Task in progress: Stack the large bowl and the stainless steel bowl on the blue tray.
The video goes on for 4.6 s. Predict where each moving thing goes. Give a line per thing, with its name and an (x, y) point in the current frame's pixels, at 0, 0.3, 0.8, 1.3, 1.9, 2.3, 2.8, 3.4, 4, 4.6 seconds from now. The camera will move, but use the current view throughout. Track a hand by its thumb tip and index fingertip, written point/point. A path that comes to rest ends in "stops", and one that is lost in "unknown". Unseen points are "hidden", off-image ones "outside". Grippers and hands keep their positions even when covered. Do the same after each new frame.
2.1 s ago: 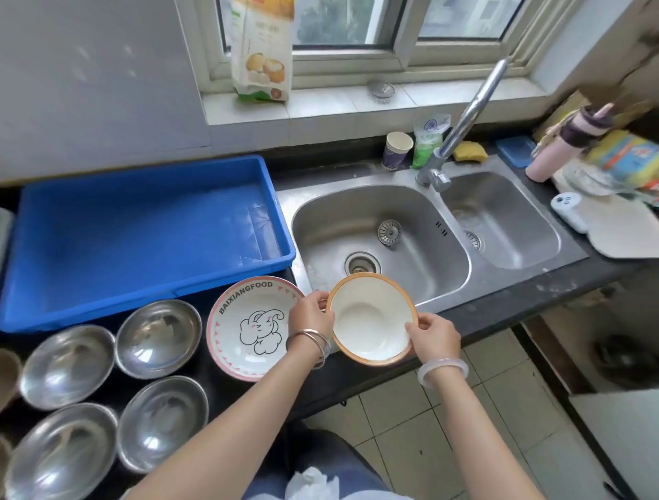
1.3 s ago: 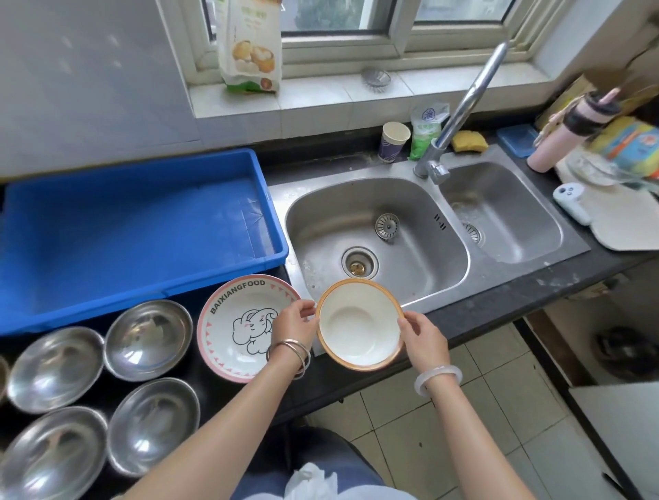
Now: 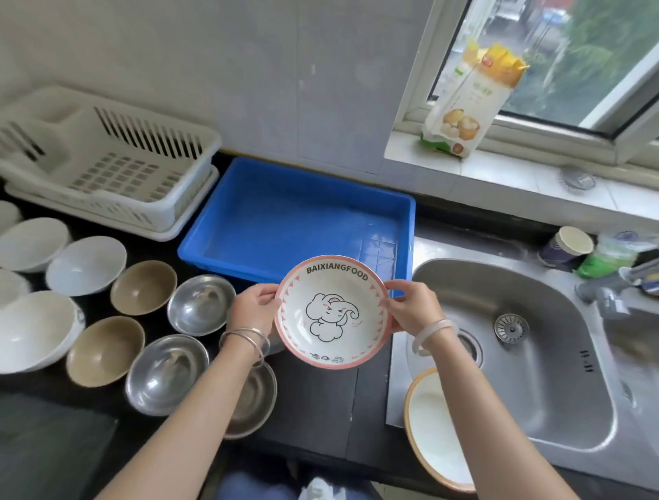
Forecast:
orange-rimmed white bowl: (437, 431) (437, 431) (437, 431) (437, 431) (437, 431) (437, 431) (437, 431) (457, 423) (419, 359) (275, 211)
pink-rimmed cartoon bowl: (333, 311) (299, 239) (268, 216) (266, 217) (254, 194) (253, 192) (254, 207) stops
left hand: (284, 298)/(285, 291) (256, 230)/(258, 223) (239, 221)/(244, 209) (240, 231)/(243, 225) (233, 209)/(239, 212) (237, 214)/(240, 213) (289, 242)/(290, 240) (418, 396)/(415, 377) (380, 335)/(380, 328) (249, 225)/(250, 216)
right hand: (382, 298)/(377, 289) (348, 245)/(345, 234) (308, 233)/(312, 225) (302, 232)/(298, 233) (288, 214)/(287, 215) (286, 210)/(282, 213) (337, 244)/(328, 244) (497, 450)/(501, 426) (457, 378)/(459, 374) (326, 227)/(328, 224)

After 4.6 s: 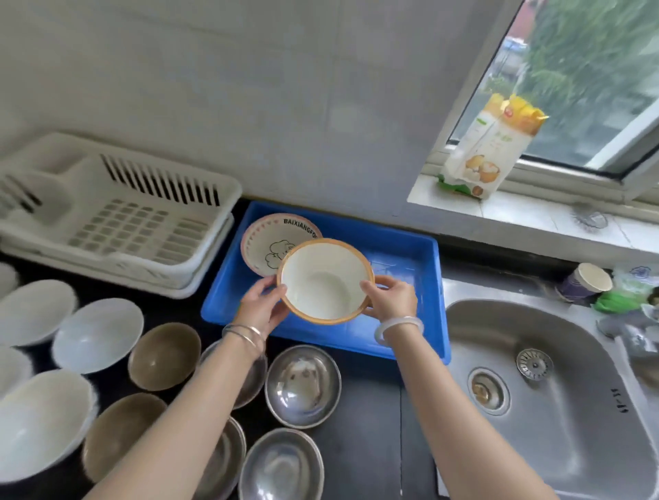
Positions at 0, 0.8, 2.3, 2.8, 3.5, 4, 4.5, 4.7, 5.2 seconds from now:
orange-rimmed white bowl: (325, 280) (280, 236) stops
stainless steel bowl: (303, 386) (303, 386) (304, 385) (336, 395) (344, 393) (337, 397) (343, 358) (355, 314) (358, 280)
stainless steel bowl: (281, 469) (281, 469) (281, 469) (286, 472) (335, 404) (333, 402) (343, 360) (354, 317) (358, 280)
left hand: (285, 287)/(285, 276) (253, 249)/(254, 238) (273, 430)/(267, 409) (271, 430)/(283, 426) (307, 386)/(313, 377) (304, 384)/(303, 370) (313, 337)/(312, 343) (324, 298)/(322, 304) (336, 282)/(334, 275)
right hand: (364, 283)/(365, 280) (317, 241)/(309, 241) (337, 392)/(331, 377) (367, 404)/(366, 384) (368, 394)/(363, 391) (364, 397)/(359, 393) (378, 352)/(369, 359) (388, 306)/(382, 313) (383, 276)/(377, 280)

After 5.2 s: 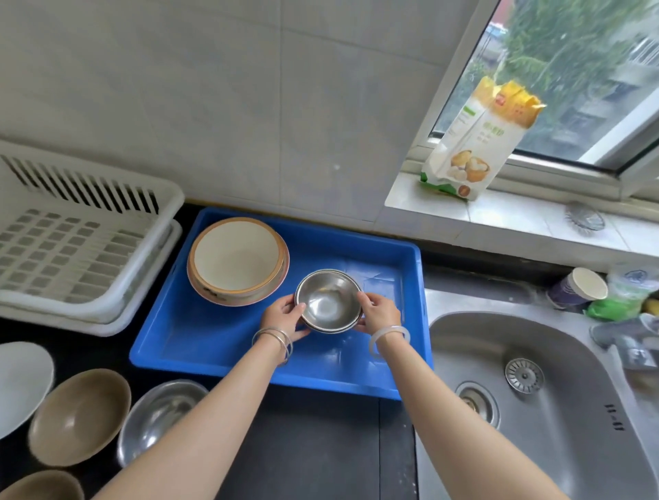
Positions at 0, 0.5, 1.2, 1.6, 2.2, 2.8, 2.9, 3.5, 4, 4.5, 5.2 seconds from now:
stainless steel bowl: (329, 301) (324, 279) (322, 264) (320, 276) stops
stainless steel bowl: (329, 301) (324, 277) (321, 260) (320, 272) stops
stainless steel bowl: (160, 420) (160, 420) (160, 420) (160, 420) (160, 420) (193, 429) (206, 430) (226, 445) (225, 449) (230, 434) (326, 290)
stainless steel bowl: outside outside outside outside outside outside outside outside (206, 477) (213, 458) (325, 292)
left hand: (303, 305)/(302, 295) (300, 287)/(305, 287) (300, 277)/(304, 273) (298, 293)/(293, 287) (153, 473)/(152, 443) (116, 498)/(133, 481) (116, 499)/(132, 486) (168, 453)/(175, 447) (180, 445)/(179, 423) (187, 427)/(192, 427) (290, 290)/(293, 287)
right hand: (359, 293)/(352, 297) (352, 282)/(345, 281) (349, 268)/(343, 268) (359, 273)/(349, 273) (240, 415)/(236, 401) (234, 428)/(224, 421) (244, 429)/(236, 418) (269, 431)/(254, 437) (261, 440)/(253, 428) (270, 419)/(262, 409) (360, 287)/(352, 286)

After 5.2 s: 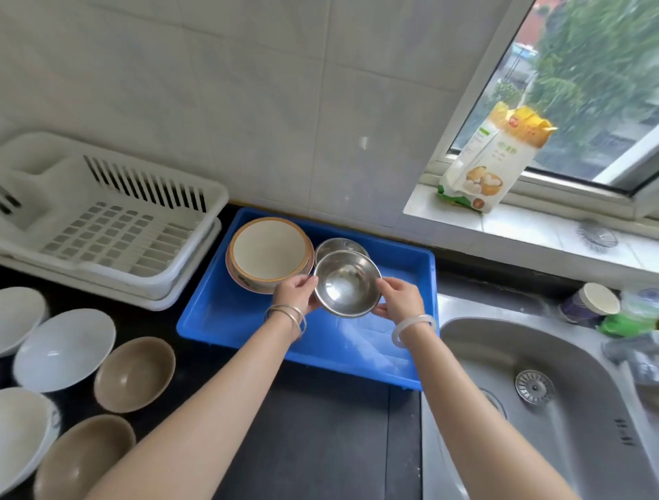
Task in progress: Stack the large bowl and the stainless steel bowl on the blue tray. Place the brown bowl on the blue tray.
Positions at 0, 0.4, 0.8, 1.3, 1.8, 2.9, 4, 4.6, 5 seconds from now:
stainless steel bowl: (347, 283) (347, 257) stops
stainless steel bowl: (347, 282) (348, 254) stops
brown bowl: (135, 374) (135, 374) (135, 374) (135, 374) (135, 374) (140, 397) (173, 417) (366, 316) (397, 294)
brown bowl: (80, 457) (80, 457) (80, 457) (80, 457) (80, 457) (168, 441) (198, 414) hidden hidden
left hand: (316, 280)/(318, 278) (324, 261)/(321, 253) (328, 262)/(322, 253) (332, 272)/(321, 255) (247, 343)/(245, 326) (108, 478)/(105, 450) (133, 436)/(140, 419) (338, 317)/(338, 310) (377, 304)/(376, 295)
right hand: (378, 283)/(370, 282) (375, 253)/(364, 257) (372, 258)/(363, 260) (374, 261)/(368, 258) (313, 316)/(302, 317) (180, 380)/(173, 379) (209, 397)/(212, 384) (390, 331)/(385, 335) (411, 320)/(409, 320)

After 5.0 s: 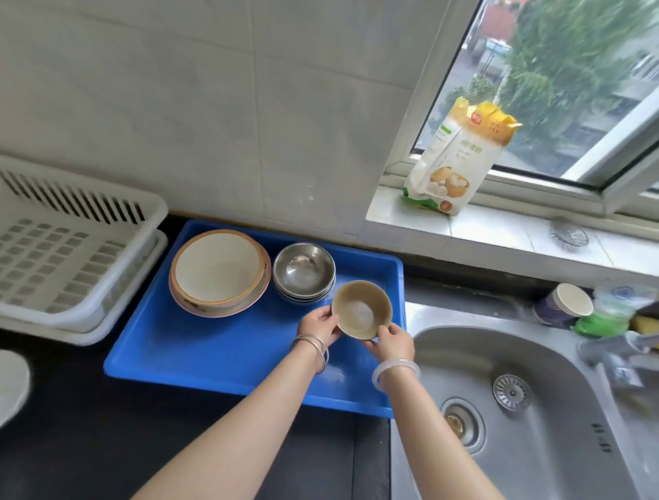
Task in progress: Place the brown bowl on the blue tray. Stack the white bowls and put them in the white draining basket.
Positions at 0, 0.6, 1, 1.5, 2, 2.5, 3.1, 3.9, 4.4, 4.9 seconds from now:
brown bowl: (361, 309) (364, 284) (363, 282) (364, 283) (364, 283) (364, 283) (364, 283) (364, 283) (364, 283) hidden
white ceramic bowl: (11, 386) (11, 386) (11, 386) (11, 386) (11, 386) (5, 384) outside outside outside outside
left hand: (340, 321)/(340, 310) (347, 300)/(351, 289) (346, 298)/(350, 291) (331, 308)/(331, 301) (57, 432)/(53, 408) outside outside outside outside outside
right hand: (377, 336)/(375, 337) (372, 308)/(374, 299) (375, 302)/(373, 294) (381, 308)/(380, 302) (138, 385)/(130, 385) (32, 392)/(42, 373) outside outside outside outside

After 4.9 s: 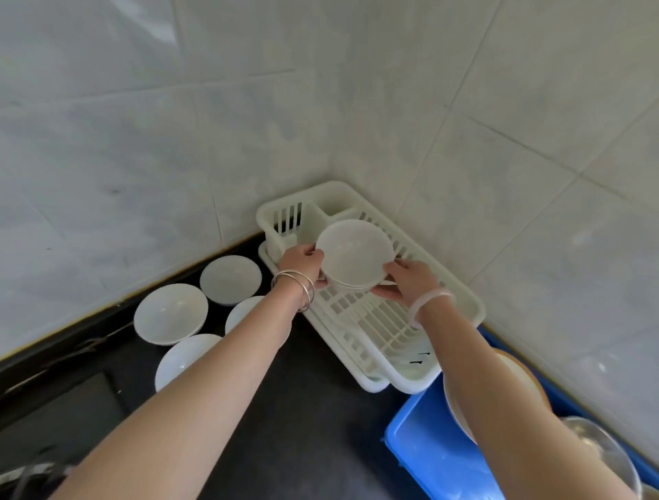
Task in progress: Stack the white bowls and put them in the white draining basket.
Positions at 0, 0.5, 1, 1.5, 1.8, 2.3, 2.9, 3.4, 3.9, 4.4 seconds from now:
white ceramic bowl: (353, 286) (352, 271) (350, 272) (351, 270) (341, 270) stops
white ceramic bowl: (244, 313) (244, 313) (244, 313) (244, 313) (244, 313) (244, 313) (249, 319) (195, 360) (201, 368) (222, 348)
white ceramic bowl: (182, 360) (182, 360) (182, 360) (182, 360) (182, 360) (182, 360) (199, 371) (196, 400) (201, 404) (221, 388)
left hand: (319, 254)/(326, 246) (326, 247)/(330, 245) (327, 248)/(331, 244) (327, 243)/(330, 244) (306, 248)/(306, 240) (181, 391)/(158, 361) (168, 389)/(166, 366) (155, 370)/(170, 367) (163, 382)/(170, 367) (182, 357)/(188, 340)
right hand: (383, 267)/(376, 262) (377, 256)/(376, 254) (374, 253)/(372, 254) (385, 255)/(377, 259) (357, 244)/(347, 245) (285, 343)/(298, 334) (280, 334)/(268, 331) (233, 352)/(229, 358) (231, 360)/(231, 357) (254, 349)/(248, 332)

